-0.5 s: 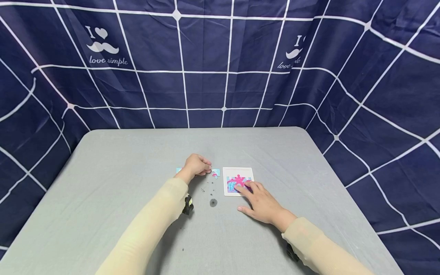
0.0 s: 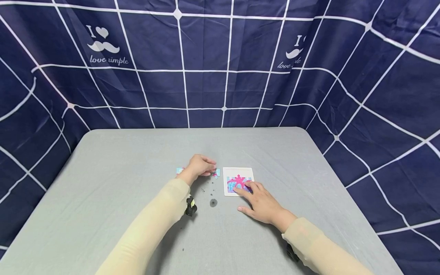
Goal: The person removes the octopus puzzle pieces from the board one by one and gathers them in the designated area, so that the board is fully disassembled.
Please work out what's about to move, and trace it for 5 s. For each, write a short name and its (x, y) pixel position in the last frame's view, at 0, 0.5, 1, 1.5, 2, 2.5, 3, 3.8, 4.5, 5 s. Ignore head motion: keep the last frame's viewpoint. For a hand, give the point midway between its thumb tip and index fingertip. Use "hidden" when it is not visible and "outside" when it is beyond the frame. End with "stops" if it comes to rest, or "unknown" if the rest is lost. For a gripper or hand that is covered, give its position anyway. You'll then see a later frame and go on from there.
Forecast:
left hand: (222, 166) (229, 170) (234, 174) (235, 174) (235, 175) (236, 175) (236, 174) (238, 177) (237, 177) (233, 177)

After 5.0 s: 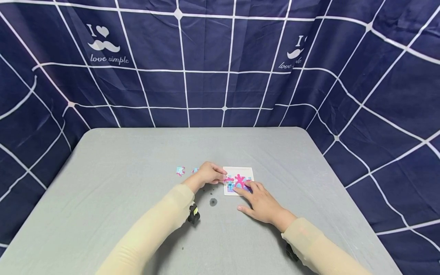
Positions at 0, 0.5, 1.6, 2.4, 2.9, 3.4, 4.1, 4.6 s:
blue puzzle piece with pink stripe: (229, 180) (221, 181) (199, 183) (183, 185) (181, 185) stops
left hand: (233, 177) (225, 179) (202, 181) (186, 183) (183, 183) (180, 182) (180, 182) (183, 177)

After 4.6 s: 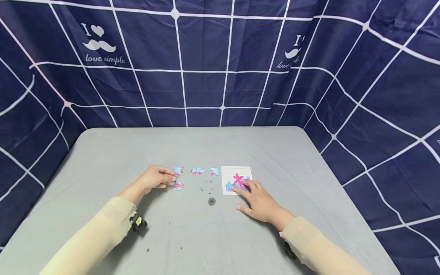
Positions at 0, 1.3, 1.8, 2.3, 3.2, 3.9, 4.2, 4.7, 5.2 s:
left hand: (181, 178) (214, 177) (227, 175) (234, 174) (240, 175) (242, 175) stops

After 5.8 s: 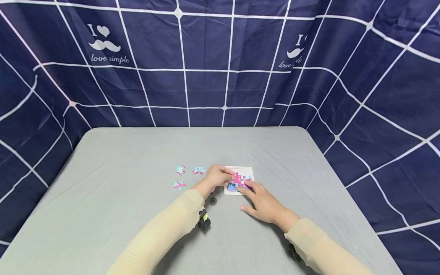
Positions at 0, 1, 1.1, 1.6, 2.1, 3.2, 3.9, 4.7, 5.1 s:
pink center puzzle piece: (238, 179) (217, 179) (215, 179) (204, 182) (199, 184) stops
left hand: (241, 178) (220, 176) (219, 176) (208, 179) (203, 181) (198, 180) (208, 178) (228, 179) (237, 176)

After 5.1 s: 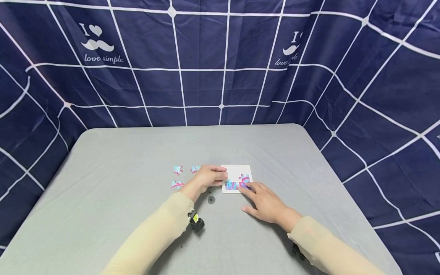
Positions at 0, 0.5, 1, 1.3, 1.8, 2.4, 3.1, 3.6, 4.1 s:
left hand: (234, 174) (240, 173) (242, 174) (243, 175) (244, 175) (246, 177) (248, 178) (246, 176) (242, 175)

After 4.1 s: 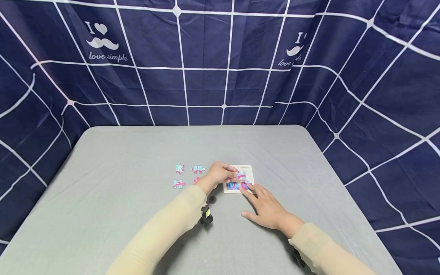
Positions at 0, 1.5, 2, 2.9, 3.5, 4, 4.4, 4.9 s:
blue and pink edge puzzle piece: (241, 176) (216, 180) (216, 183) (215, 185) (215, 185) hidden hidden hidden
left hand: (244, 175) (218, 180) (219, 183) (216, 181) (223, 178) (232, 179) (236, 179) (237, 179)

